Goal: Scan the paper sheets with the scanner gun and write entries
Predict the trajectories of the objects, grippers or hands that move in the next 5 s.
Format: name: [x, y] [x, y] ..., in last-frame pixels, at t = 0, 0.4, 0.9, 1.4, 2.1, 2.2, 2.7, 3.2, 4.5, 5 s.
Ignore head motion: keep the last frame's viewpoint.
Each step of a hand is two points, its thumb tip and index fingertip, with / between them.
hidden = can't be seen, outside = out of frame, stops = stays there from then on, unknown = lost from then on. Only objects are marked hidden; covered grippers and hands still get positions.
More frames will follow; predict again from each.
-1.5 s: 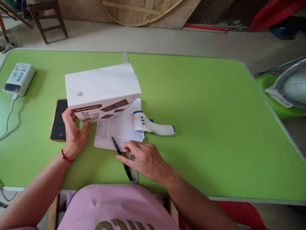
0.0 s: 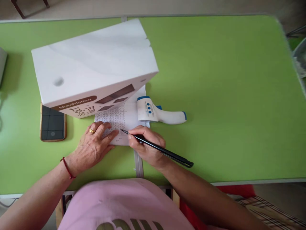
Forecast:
white NutriMotion meal box: [96, 72] [96, 72] [96, 72] [96, 72] [96, 72] [96, 72] [96, 72] [96, 72] [94, 75] [95, 80]
black pen: [158, 148] [157, 148] [158, 148] [158, 148] [159, 149] [161, 148] [161, 147] [161, 147] [134, 143] [131, 145]
white and blue scanner gun: [158, 113] [158, 113] [158, 113] [158, 113] [158, 113] [158, 113] [158, 113] [158, 113] [158, 113] [148, 112]
left hand: [113, 144]/[117, 132] [113, 144]/[117, 132] [113, 144]/[116, 132] [113, 144]/[117, 132] [113, 144]/[117, 132] [113, 144]/[117, 132] [113, 143]/[117, 132] [113, 144]/[116, 132] [86, 120]/[60, 92] [88, 112]/[74, 100]
right hand: [129, 135]/[129, 137] [129, 135]/[129, 137] [131, 134]/[130, 137] [130, 135]/[130, 137] [131, 135]/[132, 139] [132, 135]/[133, 138] [133, 134]/[134, 138] [133, 134]/[134, 136] [141, 132]/[127, 130] [149, 120]/[149, 104]

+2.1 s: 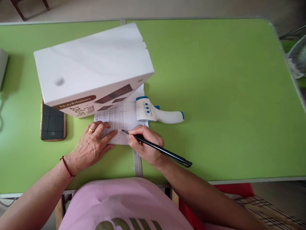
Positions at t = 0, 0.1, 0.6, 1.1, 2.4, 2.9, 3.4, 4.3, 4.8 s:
white NutriMotion meal box: [95, 73] [95, 73] [95, 73] [95, 73] [94, 75] [95, 81] [106, 97] [113, 98] [113, 99]
black pen: [157, 148] [159, 147] [159, 146] [159, 146] [133, 143] [130, 146] stops
white and blue scanner gun: [156, 113] [156, 113] [156, 113] [156, 113] [156, 113] [146, 112] [139, 163] [126, 151] [126, 151]
left hand: [112, 143]/[116, 131] [112, 143]/[116, 131] [112, 143]/[116, 131] [112, 143]/[115, 131] [86, 119]/[60, 92] [87, 112]/[74, 100] [90, 119]/[87, 107] [98, 127]/[92, 117] [97, 127]/[92, 115]
right hand: [130, 134]/[131, 138] [131, 134]/[132, 137] [132, 134]/[133, 137] [132, 133]/[133, 135] [140, 132]/[126, 130] [147, 120]/[147, 104] [129, 181]/[125, 161] [123, 168]/[122, 157] [122, 167]/[120, 158]

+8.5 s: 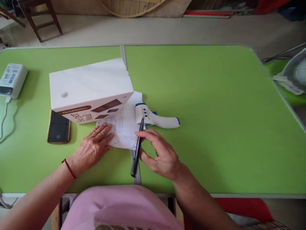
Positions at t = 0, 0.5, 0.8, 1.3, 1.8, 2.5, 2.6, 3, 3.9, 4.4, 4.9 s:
black pen: [138, 147] [155, 145] [153, 145] [151, 147] [151, 147] [152, 146] [151, 146] [154, 146] stops
left hand: [111, 146]/[114, 135] [115, 152]/[115, 135] stops
right hand: [137, 145]/[133, 136] [130, 138]/[128, 137] [129, 137]/[128, 138] [127, 137]/[126, 139] [127, 137]/[126, 139] [128, 137]/[127, 139] [128, 137]/[127, 139] [129, 137]/[128, 138] stops

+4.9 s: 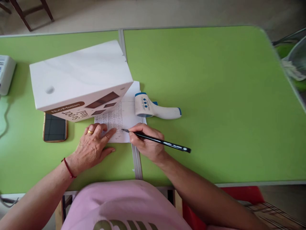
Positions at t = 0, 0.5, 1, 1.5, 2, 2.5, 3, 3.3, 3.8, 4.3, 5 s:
white NutriMotion meal box: [82, 82] [82, 82] [82, 82] [82, 82] [82, 82] [82, 86] [79, 85] [77, 83] [83, 83] [98, 82] [110, 81]
black pen: [156, 140] [157, 140] [156, 140] [166, 144] [157, 143] [130, 143] [133, 149] [134, 165] [140, 188] [115, 181] [125, 172]
stack of handwritten paper sheets: [120, 118] [120, 118] [120, 118] [120, 118] [120, 118] [116, 120] [117, 123] [112, 137] [112, 153] [112, 162] [114, 162]
left hand: [115, 148]/[114, 129] [115, 148]/[115, 130] [115, 148]/[114, 130] [115, 147]/[113, 135] [66, 135]/[68, 138] [88, 117]/[77, 101] [88, 118]/[78, 111] [85, 119]/[78, 115] [89, 117]/[72, 104] [97, 115]/[77, 96] [106, 127]/[84, 104]
right hand: [131, 132]/[131, 134] [131, 132]/[129, 134] [131, 131]/[130, 134] [139, 129]/[136, 127] [142, 132]/[137, 123] [116, 144]/[117, 133] [121, 146]/[119, 140] [120, 165]/[120, 155] [121, 182]/[122, 174] [121, 171]/[118, 172] [132, 164]/[124, 166]

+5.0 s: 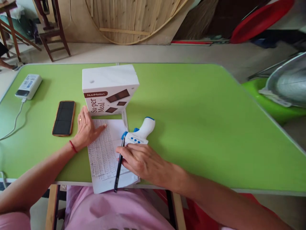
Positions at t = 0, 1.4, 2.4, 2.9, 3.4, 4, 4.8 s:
black pen: [120, 164] [120, 154] [123, 155] stops
white and blue scanner gun: [140, 134] [140, 134] [144, 128] [144, 121] [145, 118] [130, 127] [137, 124]
stack of handwritten paper sheets: [111, 155] [112, 156] [113, 157] [112, 159] [108, 161] [109, 160] [117, 156]
left hand: [106, 127]/[90, 107] [109, 143]/[107, 126] [108, 144]/[107, 126] [108, 147]/[109, 129] [109, 141]/[108, 124] [111, 140]/[110, 122] [109, 138]/[111, 125]
right hand: [126, 156]/[119, 158] [123, 142]/[116, 138] [152, 129]/[145, 124] [142, 131]/[144, 125] [139, 126]/[150, 126] [129, 135]/[134, 133] [137, 132]/[141, 129]

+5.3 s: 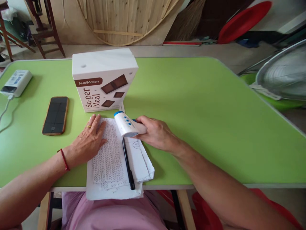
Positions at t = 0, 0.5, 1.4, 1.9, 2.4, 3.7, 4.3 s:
white NutriMotion meal box: [104, 80] [104, 80] [104, 80] [103, 81] [104, 72] [117, 92] [117, 92]
black pen: [128, 162] [126, 161] [114, 149] [106, 148] stops
white and blue scanner gun: [129, 125] [140, 112] [138, 114] [142, 111] [180, 97] [127, 131] [128, 130]
left hand: [104, 138]/[105, 125] [117, 153]/[124, 139] [122, 168]/[123, 155] [97, 103]/[88, 88] [100, 101]/[96, 89] [109, 108]/[104, 100] [109, 108]/[106, 102]
right hand: [129, 133]/[134, 127] [135, 124]/[143, 118] [135, 124]/[142, 119] [134, 122]/[140, 109] [155, 115]/[151, 116] [118, 141]/[119, 140] [121, 140]/[120, 143]

